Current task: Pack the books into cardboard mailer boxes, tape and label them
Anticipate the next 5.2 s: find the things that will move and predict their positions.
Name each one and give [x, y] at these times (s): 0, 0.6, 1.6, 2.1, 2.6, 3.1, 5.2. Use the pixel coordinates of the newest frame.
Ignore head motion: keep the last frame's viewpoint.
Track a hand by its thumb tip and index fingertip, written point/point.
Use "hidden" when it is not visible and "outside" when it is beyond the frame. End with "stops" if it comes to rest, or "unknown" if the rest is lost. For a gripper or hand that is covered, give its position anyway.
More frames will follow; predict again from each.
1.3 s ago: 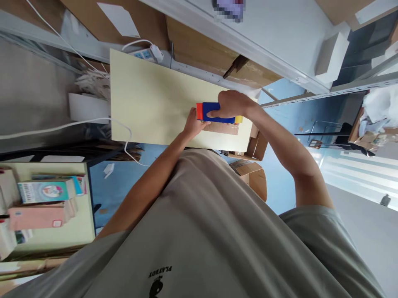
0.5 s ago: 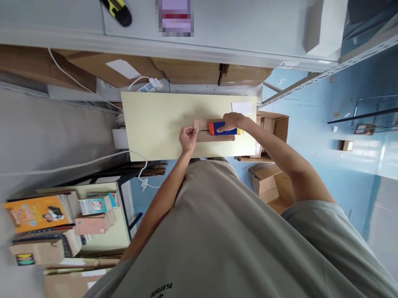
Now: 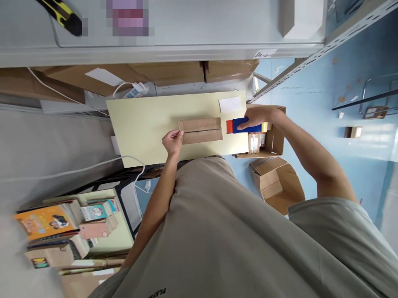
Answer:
blue and orange tape dispenser: [245, 126] [235, 127] [200, 130] [189, 134] [188, 148] [204, 154] hidden
brown cardboard mailer box: [200, 130] [200, 130] [169, 127] [158, 129] [156, 126] [156, 126] [160, 125]
left hand: [182, 130]/[180, 131] [182, 129]/[180, 132] [158, 138]/[160, 139] [151, 143]/[151, 138] [167, 155]/[168, 145] [190, 155]/[190, 157] [178, 124]/[178, 127]
right hand: [232, 132]/[247, 129] [228, 131]/[231, 127] [198, 127]/[202, 135] [184, 129]/[190, 138] [189, 156]/[196, 147] [205, 160]/[208, 149] unknown

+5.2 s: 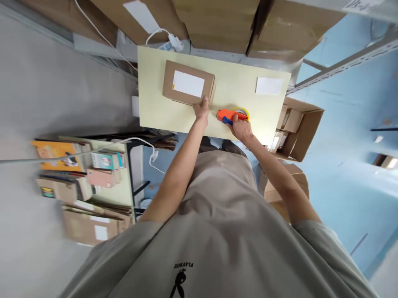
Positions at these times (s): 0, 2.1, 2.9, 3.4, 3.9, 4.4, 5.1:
blue and orange tape dispenser: hidden [229, 130] [256, 69] outside outside outside outside
brown cardboard mailer box: [188, 84] [195, 95] [198, 102] [193, 98] [193, 98] [198, 101] [199, 103]
left hand: [206, 92]/[203, 96] [209, 103]/[197, 74] [216, 115]/[211, 87] [272, 28]/outside [244, 61]/[249, 26] [212, 115]/[207, 101] [176, 111]/[167, 98]

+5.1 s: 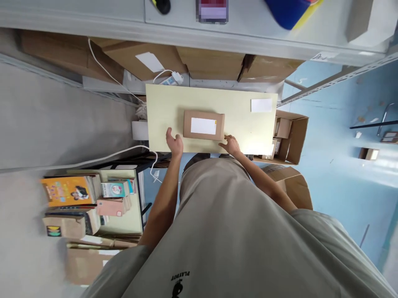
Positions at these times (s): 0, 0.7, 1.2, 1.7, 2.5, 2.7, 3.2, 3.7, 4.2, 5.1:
brown cardboard mailer box: [204, 125] [217, 129] [220, 118] stops
white shipping label: [261, 105] [261, 105] [261, 105] [261, 105] [258, 105] [259, 105] [266, 102] [278, 106] [273, 109] [254, 116]
left hand: [185, 134]/[176, 124] [203, 124]/[197, 133] [206, 113]/[200, 123] unknown
right hand: [220, 144]/[222, 139] [234, 125]/[235, 137] [234, 117]/[241, 130] [236, 131]/[233, 130] [264, 108]/[264, 108] [267, 107]/[264, 110] [265, 100]/[263, 102] [288, 100]/[281, 106] [284, 109]/[275, 114] [268, 108]/[264, 122]

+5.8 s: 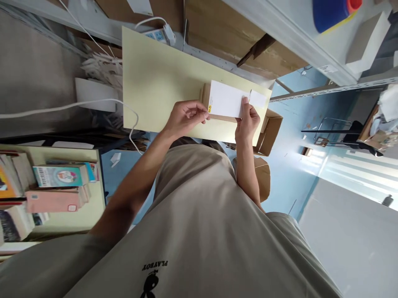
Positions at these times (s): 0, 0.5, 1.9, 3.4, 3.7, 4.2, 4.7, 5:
white shipping label: [228, 100] [182, 102] [213, 105] [224, 111] [217, 105] stops
left hand: [213, 114]/[205, 116] [187, 115]/[186, 115] [151, 53]/[142, 49] [215, 106]/[207, 110] [208, 99]/[203, 104] [206, 100]/[203, 103] stops
right hand: [242, 97]/[230, 106] [182, 111]/[190, 113] [225, 106]/[225, 113] [237, 110]/[235, 117] [230, 106]/[227, 111] stops

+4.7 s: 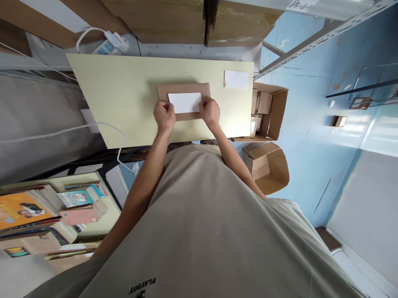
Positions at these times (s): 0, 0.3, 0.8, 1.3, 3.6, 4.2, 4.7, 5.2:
brown cardboard mailer box: [183, 101] [183, 101] [183, 101] [183, 101] [200, 124] [233, 120] [296, 133] hidden
left hand: [171, 102]/[169, 106] [171, 102]/[169, 106] [171, 103]/[170, 106] [172, 104]/[171, 106] [179, 123]/[176, 115] [209, 114]/[203, 111] [298, 124]/[293, 118] unknown
right hand: [201, 100]/[201, 105] [201, 101]/[201, 104] [196, 91]/[198, 93] [185, 99]/[184, 103] [223, 127]/[225, 127] [245, 126]/[236, 133] [289, 145]/[276, 143] [283, 150]/[276, 150]

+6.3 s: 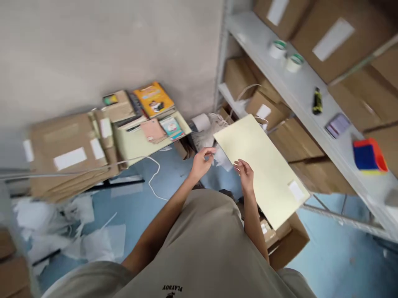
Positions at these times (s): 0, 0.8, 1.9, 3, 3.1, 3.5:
tan book with colorful semicircles: [118, 106] [118, 106] [115, 120] [95, 149] [103, 141] [160, 128]
left hand: [212, 156]/[216, 152] [149, 139]/[147, 136] [112, 125]/[114, 127] [86, 155]/[89, 157] [87, 147]/[95, 151] [143, 131]/[150, 136]
right hand: [239, 162]/[237, 160] [161, 128]/[164, 130] unknown

